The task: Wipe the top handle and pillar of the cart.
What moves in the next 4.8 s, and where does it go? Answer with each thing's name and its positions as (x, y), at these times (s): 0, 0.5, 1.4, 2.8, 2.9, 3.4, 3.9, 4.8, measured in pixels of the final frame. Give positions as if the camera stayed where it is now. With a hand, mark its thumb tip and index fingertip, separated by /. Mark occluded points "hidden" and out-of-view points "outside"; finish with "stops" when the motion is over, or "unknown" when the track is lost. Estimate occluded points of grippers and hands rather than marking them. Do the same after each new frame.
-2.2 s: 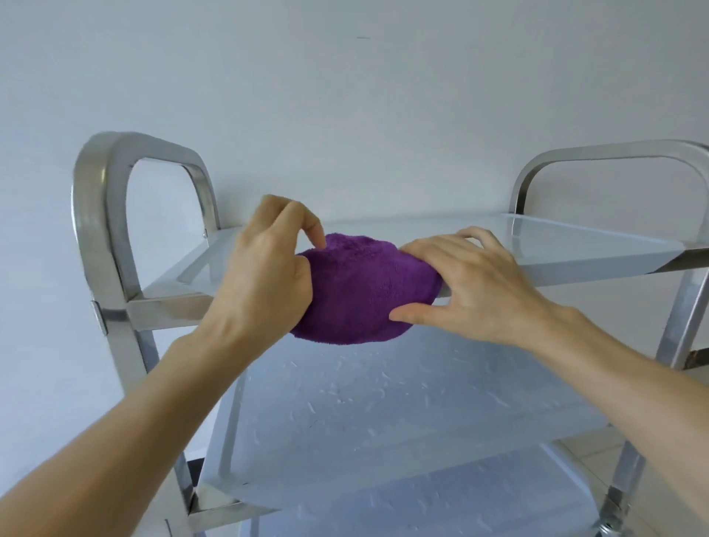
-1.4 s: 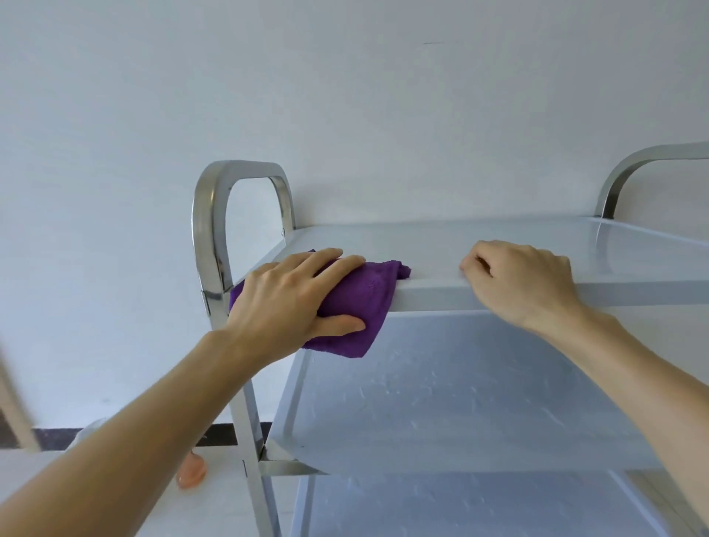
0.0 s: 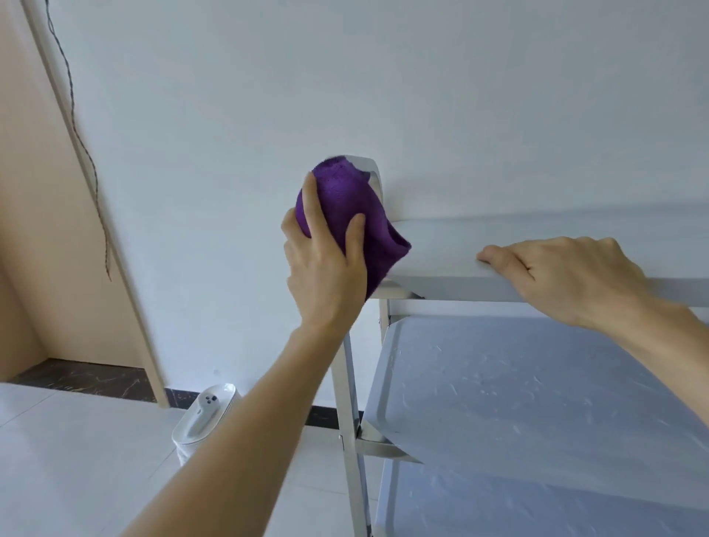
purple cleaning cloth: (350, 219) (341, 233) (340, 338) (425, 426) (424, 424) (429, 421) (442, 425) (474, 403)
left hand: (355, 218)/(309, 178) (343, 239)/(294, 205) (358, 345)/(311, 319) (420, 395)/(411, 378) (419, 396)/(413, 378) (432, 397)/(448, 374) (432, 399)/(439, 368) (460, 358)/(468, 362)
right hand: (493, 247)/(496, 275) (416, 402)/(406, 374) (424, 422)/(414, 394) (492, 386)/(485, 383) (487, 376)/(482, 381) (460, 406)/(451, 365) (487, 394)/(501, 389) (535, 365)/(526, 383)

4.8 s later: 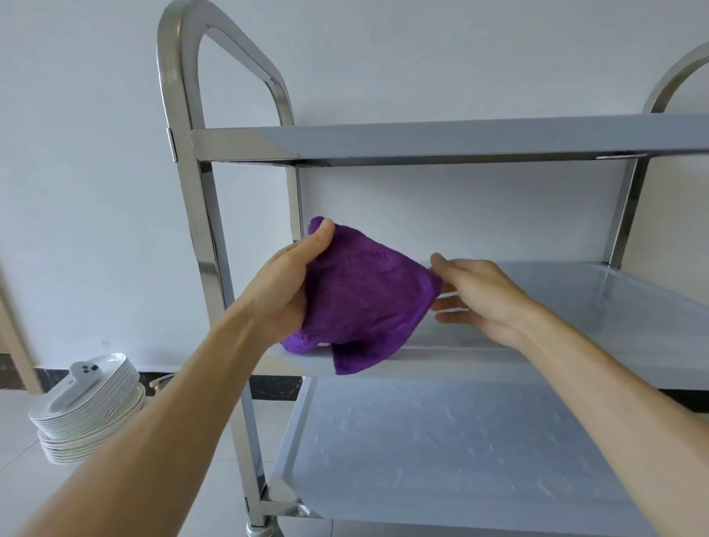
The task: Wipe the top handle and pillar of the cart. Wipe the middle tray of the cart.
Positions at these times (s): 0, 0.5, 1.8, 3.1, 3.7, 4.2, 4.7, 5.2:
purple cleaning cloth: (363, 295) (366, 300) (342, 323) (368, 349) (420, 346) (578, 354) (471, 358) (623, 363)
left hand: (339, 226)/(356, 247) (327, 242)/(325, 244) (225, 275)/(187, 209) (230, 275)/(192, 208) (323, 304)/(332, 295) (333, 324)/(341, 325) stops
right hand: (428, 256)/(420, 279) (443, 250)/(438, 250) (285, 312)/(296, 295) (361, 377)/(332, 332) (385, 376)/(364, 323) (556, 396)/(530, 338) (410, 363)/(412, 323) (573, 357)/(551, 325)

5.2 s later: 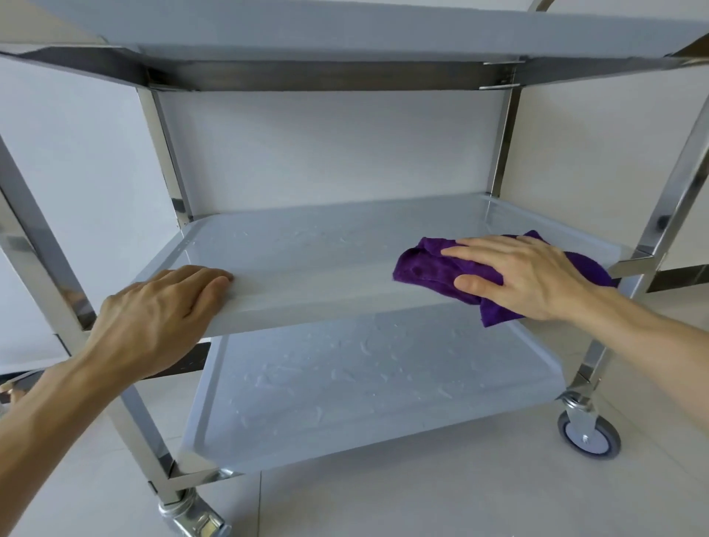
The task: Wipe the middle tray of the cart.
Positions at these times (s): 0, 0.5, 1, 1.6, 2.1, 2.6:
purple cleaning cloth: (498, 275) (443, 280) (592, 265) (530, 270) (544, 241) (440, 232)
left hand: (217, 277)/(230, 282) (346, 243)/(361, 228) (360, 249)/(357, 259) (404, 251)/(390, 243) (406, 254)/(401, 251) (417, 242)/(408, 238)
right hand: (459, 275)/(442, 250) (403, 307)/(395, 262) (568, 283)/(551, 248) (494, 252)/(468, 241) (501, 224)/(509, 218) (403, 226)/(404, 212)

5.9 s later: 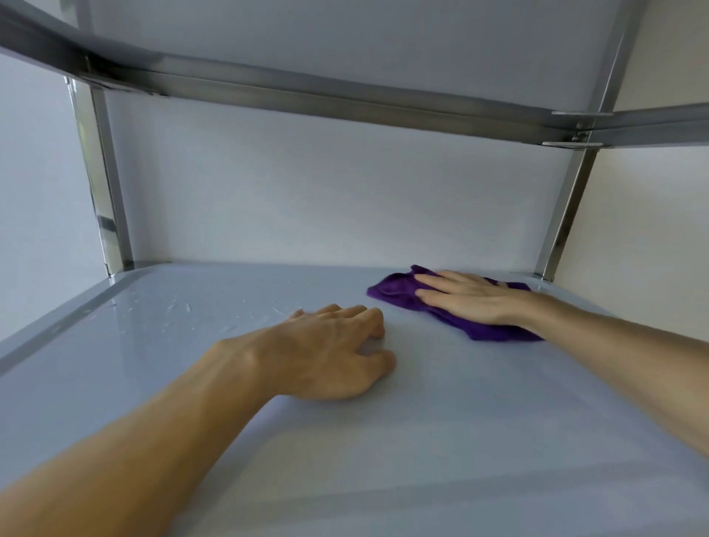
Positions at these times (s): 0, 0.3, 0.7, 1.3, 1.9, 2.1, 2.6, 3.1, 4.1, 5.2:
purple cleaning cloth: (460, 303) (399, 304) (426, 310) (388, 317) (219, 339) (217, 340) (316, 408) (301, 290) (232, 302) outside
left hand: (391, 350)/(385, 334) (375, 308)/(358, 328) (373, 302)/(369, 308) (428, 322)/(419, 295) (274, 343)/(271, 294) (286, 343)/(275, 301) (384, 416)/(371, 343) (354, 285)/(347, 267) (287, 302)/(287, 277) outside/(264, 449)
right hand: (415, 297)/(408, 280) (353, 285)/(345, 274) (491, 289)/(472, 280) (482, 292)/(464, 299) (438, 290)/(431, 279) (387, 303)/(375, 292) (392, 318)/(378, 296) (382, 310)/(372, 302) (371, 310)/(363, 289) (364, 315)/(359, 300)

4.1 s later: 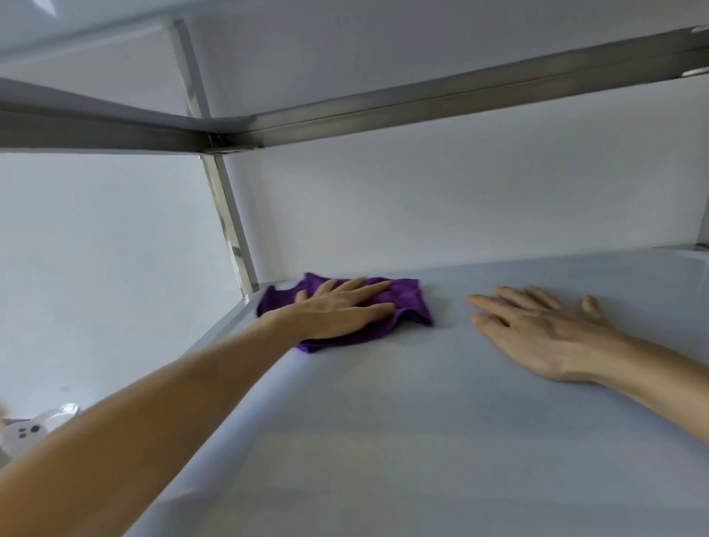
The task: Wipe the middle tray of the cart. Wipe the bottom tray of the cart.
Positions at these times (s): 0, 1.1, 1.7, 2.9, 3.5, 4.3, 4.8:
purple cleaning cloth: (346, 310) outside outside outside outside outside outside
left hand: (393, 306)/(390, 282) outside/(383, 442) outside/(322, 442) outside outside outside outside
right hand: (479, 309)/(468, 286) (471, 314)/(464, 299) (391, 414)/(371, 362) outside outside outside outside

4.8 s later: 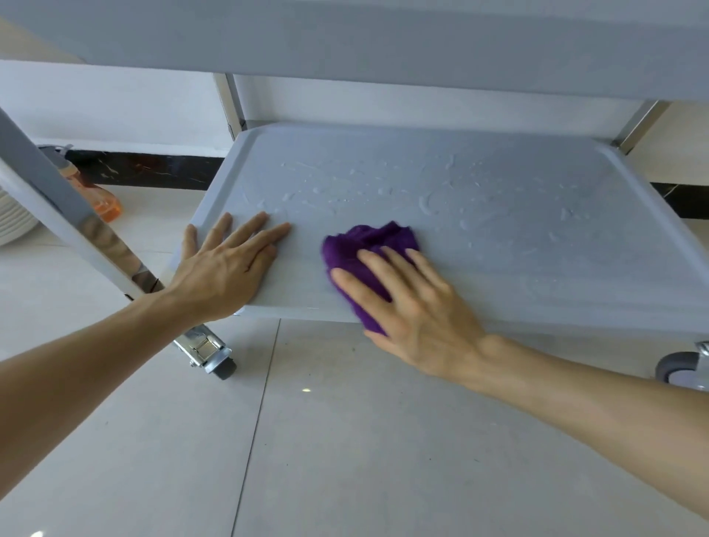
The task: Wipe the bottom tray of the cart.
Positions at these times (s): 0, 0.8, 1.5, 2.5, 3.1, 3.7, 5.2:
purple cleaning cloth: (371, 266) (579, 291) (657, 291) (645, 231) (598, 244) (504, 218) (473, 186)
left hand: (271, 241)/(285, 217) (401, 254)/(405, 228) (444, 257)/(441, 233) (444, 257)/(442, 236) (443, 258)/(443, 237) (448, 254)/(445, 230) (439, 252)/(433, 234)
right hand: (374, 316)/(348, 264) (552, 347)/(561, 261) (653, 341)/(642, 267) (615, 207)/(611, 187) (578, 248)/(559, 217) (484, 224)/(469, 193) (455, 169)/(445, 157)

